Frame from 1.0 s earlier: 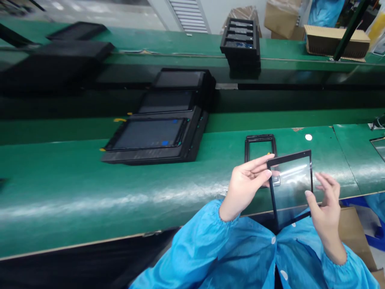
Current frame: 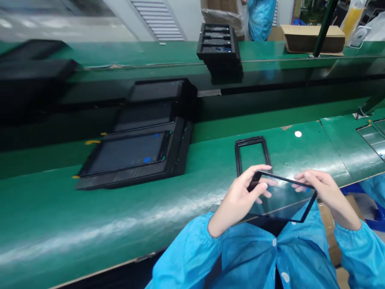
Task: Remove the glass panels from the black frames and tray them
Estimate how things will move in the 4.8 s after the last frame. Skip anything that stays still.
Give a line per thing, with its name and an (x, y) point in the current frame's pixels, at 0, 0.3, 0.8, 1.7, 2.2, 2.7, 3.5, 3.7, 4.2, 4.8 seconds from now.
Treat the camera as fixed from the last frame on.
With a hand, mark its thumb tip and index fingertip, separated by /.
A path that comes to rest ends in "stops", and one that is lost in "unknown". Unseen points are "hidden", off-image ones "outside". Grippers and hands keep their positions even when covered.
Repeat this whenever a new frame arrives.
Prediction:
glass panel in black frame: (282, 197) (283, 192) (287, 194) (290, 201) (287, 212) (298, 212) (296, 195) (295, 192) (285, 189) (151, 111)
left hand: (269, 183)/(272, 169) (263, 177)/(255, 171) (263, 180)/(254, 174) (279, 186)/(284, 180) (288, 188)/(298, 182) (286, 186)/(288, 179) (269, 176)/(267, 173) (270, 176)/(271, 165) (269, 177)/(265, 158) (144, 127)/(153, 114)
right hand: (301, 173)/(294, 178) (317, 170)/(309, 180) (320, 172)/(311, 183) (311, 187)/(306, 183) (301, 189)/(293, 175) (318, 175)/(306, 194) (336, 178)/(322, 172) (321, 181)/(317, 178) (312, 175)/(311, 170) (297, 169)/(298, 161)

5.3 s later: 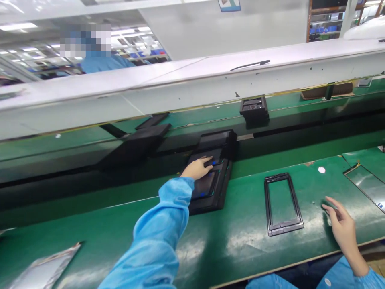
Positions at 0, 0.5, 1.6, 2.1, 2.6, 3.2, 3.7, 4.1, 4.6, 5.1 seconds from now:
black-bordered glass panel: (368, 185) (362, 194) (341, 231) (338, 233) (331, 232) (333, 235) (339, 229) (336, 234) (330, 234) (330, 230)
black plastic frame: (283, 203) (284, 202) (280, 201) (279, 201) (293, 207) (302, 211) (306, 206) (302, 198) (317, 212) (319, 220)
left hand: (214, 162)/(212, 157) (267, 179)/(266, 177) (262, 172)/(262, 171) (266, 176)/(265, 173) (278, 194)/(279, 189) (298, 200)/(309, 200) (298, 198)/(306, 193) (287, 195)/(289, 181) (295, 199)/(294, 185) (301, 205)/(299, 190)

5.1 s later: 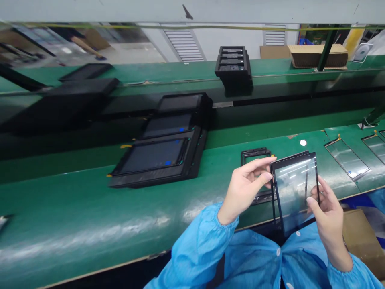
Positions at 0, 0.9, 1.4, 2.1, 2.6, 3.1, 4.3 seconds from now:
black-bordered glass panel: (297, 195) (293, 192) (295, 208) (292, 204) (290, 203) (295, 209) (290, 216)
black plastic frame: (292, 188) (292, 189) (295, 208) (292, 204) (290, 203) (295, 209) (290, 216)
left hand: (275, 174)/(276, 160) (275, 172)/(274, 158) (277, 188)/(276, 174) (280, 188)/(281, 175) (272, 184)/(263, 176) (287, 191)/(293, 187) (281, 196)/(282, 179)
right hand: (308, 196)/(317, 177) (306, 196)/(314, 177) (318, 179)/(316, 177) (315, 186)/(304, 189) (328, 181)/(320, 197) (314, 194)/(312, 191) (305, 186)/(298, 206)

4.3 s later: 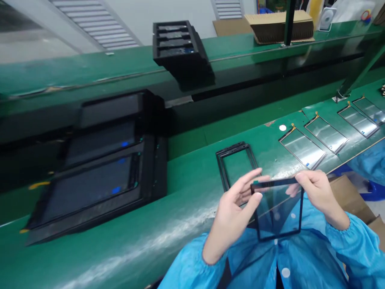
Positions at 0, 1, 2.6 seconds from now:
black-bordered glass panel: (278, 209) (275, 199) (85, 97)
black plastic frame: (278, 209) (275, 199) (85, 97)
left hand: (265, 191)/(264, 172) (257, 184)/(263, 175) (113, 100)/(104, 93)
right hand: (288, 175)/(285, 196) (291, 180)/(291, 174) (270, 164)/(269, 160)

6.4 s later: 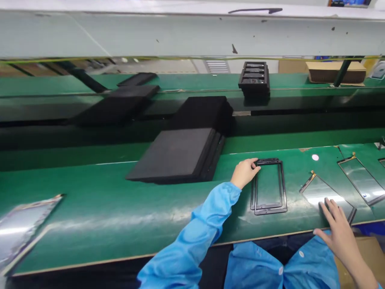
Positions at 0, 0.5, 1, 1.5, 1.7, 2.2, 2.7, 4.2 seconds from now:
black-bordered glass panel: (327, 199) (336, 205) (295, 216) (293, 215) (293, 214) (290, 213) (288, 226) (290, 223)
black plastic frame: (268, 185) (272, 188) (286, 201) (289, 210) (290, 212) (289, 212) (288, 225) (290, 222)
left hand: (257, 160)/(257, 159) (259, 169)/(258, 158) (267, 190)/(269, 175) (269, 193)/(271, 177) (269, 191)/(270, 176) (270, 189)/(271, 175) (271, 201)/(273, 188) (276, 199)/(281, 193)
right hand: (317, 221)/(319, 201) (346, 215)/(350, 200) (305, 215)/(312, 193) (303, 214)/(311, 193) (302, 214)/(311, 192) (305, 211)/(311, 190) (310, 195)/(308, 194) (309, 207)/(306, 203)

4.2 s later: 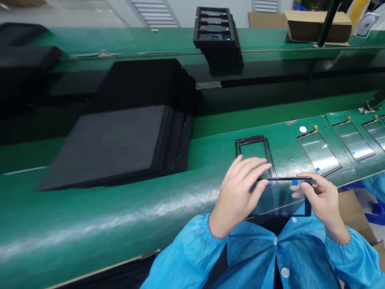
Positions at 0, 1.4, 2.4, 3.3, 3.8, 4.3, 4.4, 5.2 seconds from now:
black-bordered glass panel: (282, 198) (276, 210) (284, 202) (109, 138) (104, 140) stops
black plastic frame: (282, 198) (276, 210) (284, 202) (109, 138) (104, 140) stops
black-bordered glass panel: (319, 153) (319, 153) (319, 153) (319, 153) (312, 167) (322, 175) (330, 172) (291, 201)
black plastic frame: (254, 159) (254, 159) (254, 159) (254, 159) (252, 165) (248, 169) (245, 169) (284, 179)
left hand: (264, 179)/(268, 172) (273, 197)/(279, 175) (274, 186)/(278, 182) (42, 154)/(12, 140) (235, 145)/(233, 141) (235, 148)/(237, 138) (235, 148)/(237, 137) (263, 172)/(261, 154)
right hand: (300, 181)/(296, 177) (283, 185)/(279, 198) (306, 185)/(301, 182) (296, 172)/(292, 168) (303, 183)/(308, 165) (336, 189)/(326, 178) (338, 185)/(340, 169) (300, 191)/(305, 169)

